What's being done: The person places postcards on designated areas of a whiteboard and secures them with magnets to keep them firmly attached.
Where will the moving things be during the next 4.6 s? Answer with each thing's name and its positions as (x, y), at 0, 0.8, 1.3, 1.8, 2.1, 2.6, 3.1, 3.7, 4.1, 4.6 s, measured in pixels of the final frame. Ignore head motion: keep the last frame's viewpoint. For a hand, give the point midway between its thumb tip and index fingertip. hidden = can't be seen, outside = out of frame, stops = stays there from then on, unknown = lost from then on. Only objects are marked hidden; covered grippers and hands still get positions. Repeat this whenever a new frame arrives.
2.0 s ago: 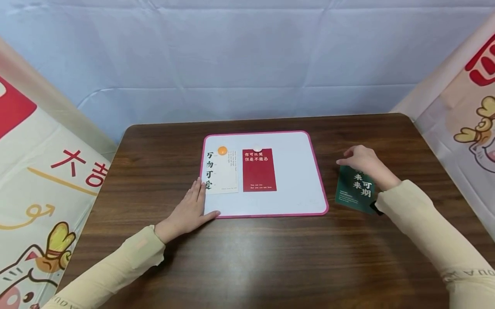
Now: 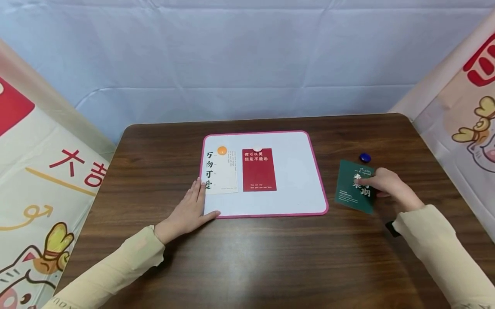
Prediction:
green postcard: (357, 186) (355, 185) (353, 185) (353, 184) (353, 181) (353, 173) (349, 166) (336, 162) (326, 161) (315, 162)
right hand: (369, 182) (368, 184) (366, 182) (366, 181) (369, 177) (369, 166) (363, 160) (351, 157) (341, 156) (330, 157)

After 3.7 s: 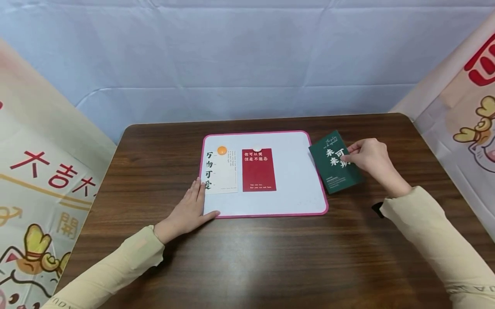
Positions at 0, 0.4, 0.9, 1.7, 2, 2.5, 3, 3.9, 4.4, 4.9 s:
green postcard: (336, 162) (325, 161) (314, 162) (303, 165) (299, 166) (295, 167) stops
right hand: (350, 157) (341, 156) (330, 157) (320, 161) (315, 162) (312, 163) (313, 164) (313, 171) (324, 162) (340, 154)

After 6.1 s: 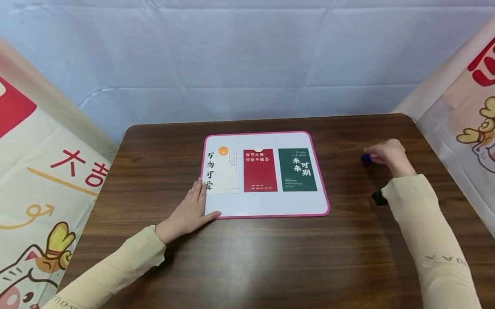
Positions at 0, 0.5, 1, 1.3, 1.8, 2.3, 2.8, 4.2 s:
round blue magnet: (367, 159) (368, 159) (368, 159) (366, 158) (363, 158) (356, 155) (345, 151) (319, 145)
right hand: (375, 149) (379, 154) (380, 155) (377, 155) (373, 153) (365, 149) (352, 145) (328, 141)

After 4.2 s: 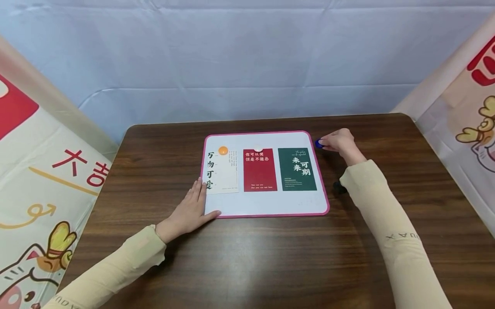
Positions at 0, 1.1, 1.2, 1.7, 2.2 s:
round blue magnet: (319, 144) (299, 144) (298, 144) (295, 147) (294, 147)
right hand: (327, 140) (307, 140) (305, 141) (301, 143) (301, 143)

